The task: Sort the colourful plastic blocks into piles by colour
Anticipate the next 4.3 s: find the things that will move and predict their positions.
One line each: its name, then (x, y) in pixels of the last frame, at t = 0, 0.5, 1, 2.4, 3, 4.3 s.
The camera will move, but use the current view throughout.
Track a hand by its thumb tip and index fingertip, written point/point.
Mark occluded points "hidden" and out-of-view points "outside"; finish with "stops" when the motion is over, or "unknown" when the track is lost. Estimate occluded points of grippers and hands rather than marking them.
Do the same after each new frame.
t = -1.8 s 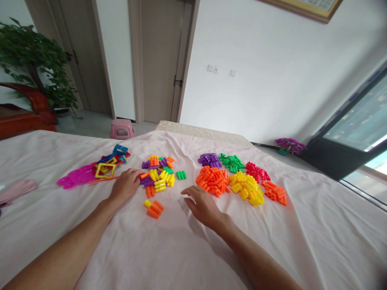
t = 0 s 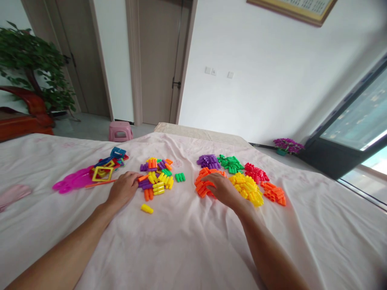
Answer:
yellow plastic block: (169, 183) (169, 183) (174, 188) (208, 184) hidden hidden
yellow triple block: (158, 188) (158, 188) (163, 196) stops
left hand: (136, 180)/(142, 177) (149, 180)/(156, 172) (163, 194)/(172, 185) (140, 175)/(142, 173) (142, 177)/(144, 174) (137, 176)/(142, 174)
right hand: (208, 186)/(200, 183) (177, 204)/(169, 186) (179, 199)/(176, 182) (210, 182)/(204, 179) (253, 176)/(250, 175) (183, 195)/(181, 196)

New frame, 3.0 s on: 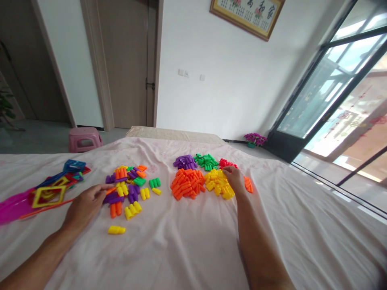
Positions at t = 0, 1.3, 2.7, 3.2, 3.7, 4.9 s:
right hand: (224, 171)/(223, 169) (157, 201)/(156, 202) unknown

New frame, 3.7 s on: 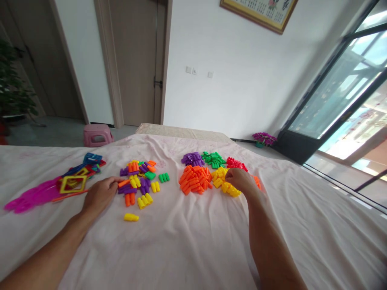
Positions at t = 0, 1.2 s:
right hand: (228, 180)/(227, 180) (150, 214)/(142, 202)

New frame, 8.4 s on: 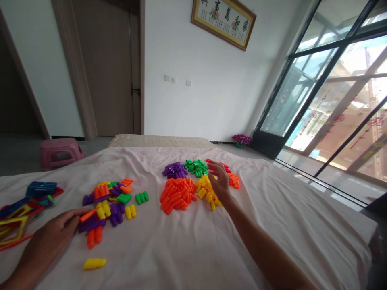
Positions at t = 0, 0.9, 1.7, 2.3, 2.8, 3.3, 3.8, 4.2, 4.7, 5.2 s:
yellow double block: (131, 212) (128, 215) (219, 177) hidden hidden hidden hidden hidden hidden hidden
purple plastic block: (117, 217) (117, 217) (117, 217) (117, 217) (117, 217) (126, 217) (133, 206) (170, 169) (166, 168) (162, 169)
left hand: (77, 215)/(87, 212) (89, 214)/(96, 209) (82, 216)/(89, 211) (82, 216)/(91, 211) (91, 215)/(101, 209) (92, 214)/(104, 206) (92, 216)/(101, 210) stops
right hand: (210, 174)/(207, 166) (124, 225)/(127, 216) (222, 175)/(221, 176) (229, 178)/(227, 182) (159, 208)/(154, 209) (126, 232)/(122, 214) (135, 210)/(131, 204) (170, 172)/(170, 165) (166, 167)/(166, 164) (165, 164)/(162, 165)

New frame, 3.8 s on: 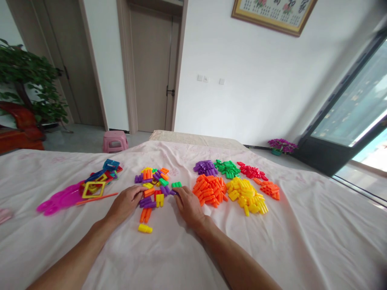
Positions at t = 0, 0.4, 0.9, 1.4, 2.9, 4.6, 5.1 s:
purple plastic block: (172, 193) (205, 166) (198, 165) (195, 165) hidden hidden hidden
purple double block: (165, 190) (165, 190) (165, 190) (165, 190) (206, 160) hidden hidden
right hand: (175, 196)/(172, 190) (206, 168)/(205, 162) (199, 164)/(198, 161) (198, 161)/(195, 161) (208, 160)/(208, 158) unknown

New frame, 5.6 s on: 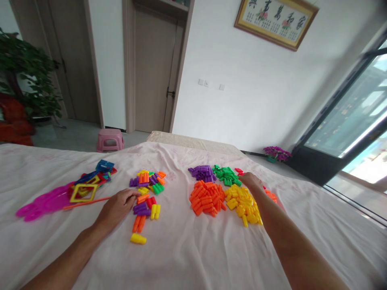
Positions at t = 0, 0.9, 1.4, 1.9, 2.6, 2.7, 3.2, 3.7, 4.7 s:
green plastic block: (157, 188) (158, 187) (184, 179) (243, 173) hidden hidden hidden hidden hidden
yellow double block: (155, 211) (155, 211) (155, 211) (155, 211) (155, 211) (155, 211) (155, 211) (156, 212) (257, 206)
right hand: (240, 176)/(241, 178) (156, 192)/(160, 184) (184, 182)/(185, 183) (243, 174)/(242, 177) unknown

